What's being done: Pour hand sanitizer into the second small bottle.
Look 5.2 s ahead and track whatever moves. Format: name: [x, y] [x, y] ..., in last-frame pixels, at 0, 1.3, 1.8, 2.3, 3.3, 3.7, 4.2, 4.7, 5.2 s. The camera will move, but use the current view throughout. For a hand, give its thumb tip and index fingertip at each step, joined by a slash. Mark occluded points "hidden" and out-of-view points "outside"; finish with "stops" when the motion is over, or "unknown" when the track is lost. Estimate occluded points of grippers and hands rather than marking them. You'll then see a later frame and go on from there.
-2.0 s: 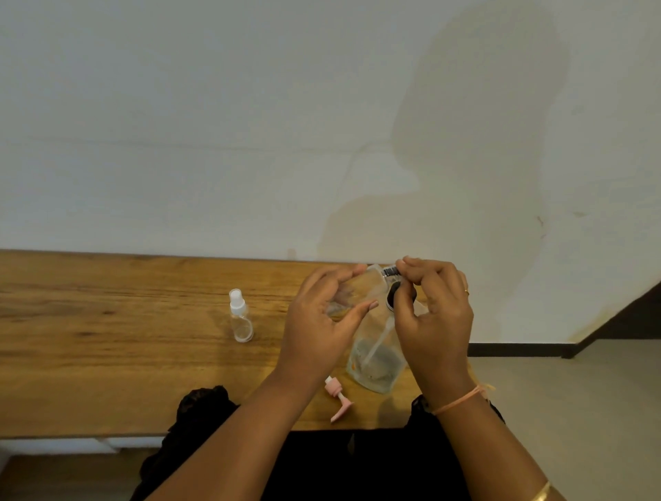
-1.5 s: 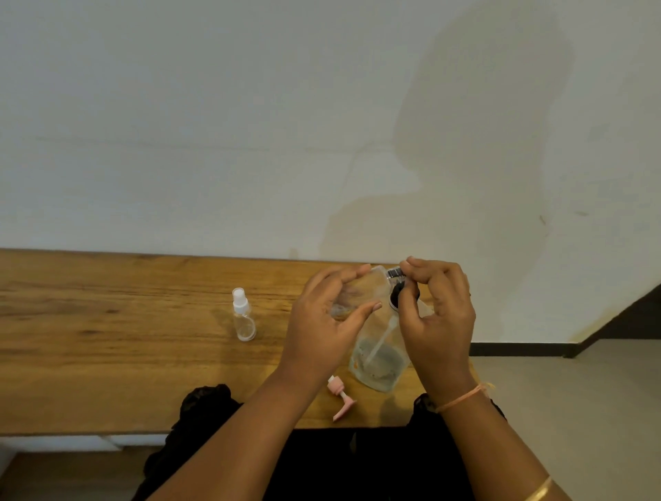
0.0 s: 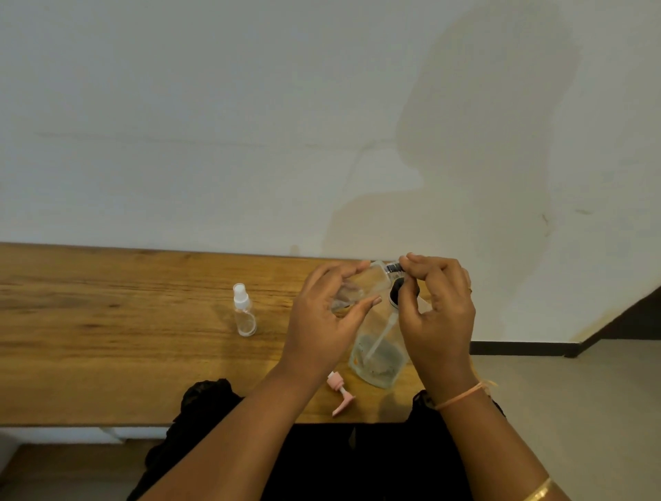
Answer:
left hand: [380, 297]/[369, 259] [379, 297]/[368, 260] [379, 297]/[368, 259] [379, 301]/[368, 264] [378, 299]/[369, 263] [381, 299]/[370, 260] [380, 301]/[372, 269] [380, 301]/[372, 273] [383, 299]/[371, 268]

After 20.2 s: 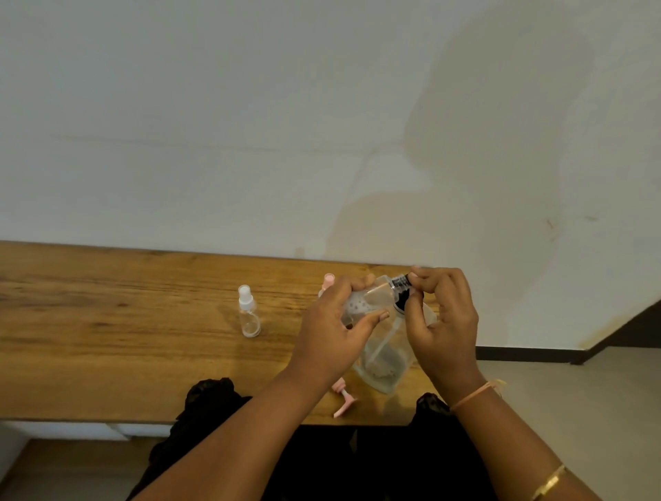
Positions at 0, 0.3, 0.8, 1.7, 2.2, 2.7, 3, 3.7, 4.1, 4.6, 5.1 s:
right hand: [416, 285]/[408, 280] [419, 278]/[410, 267] [426, 277]/[415, 268] [423, 277]/[414, 269] [425, 278]/[414, 267] [420, 281]/[411, 271] [421, 277]/[412, 268] [420, 277]/[411, 271] [422, 277]/[411, 267] [420, 277]/[411, 271] [417, 278]/[410, 273]

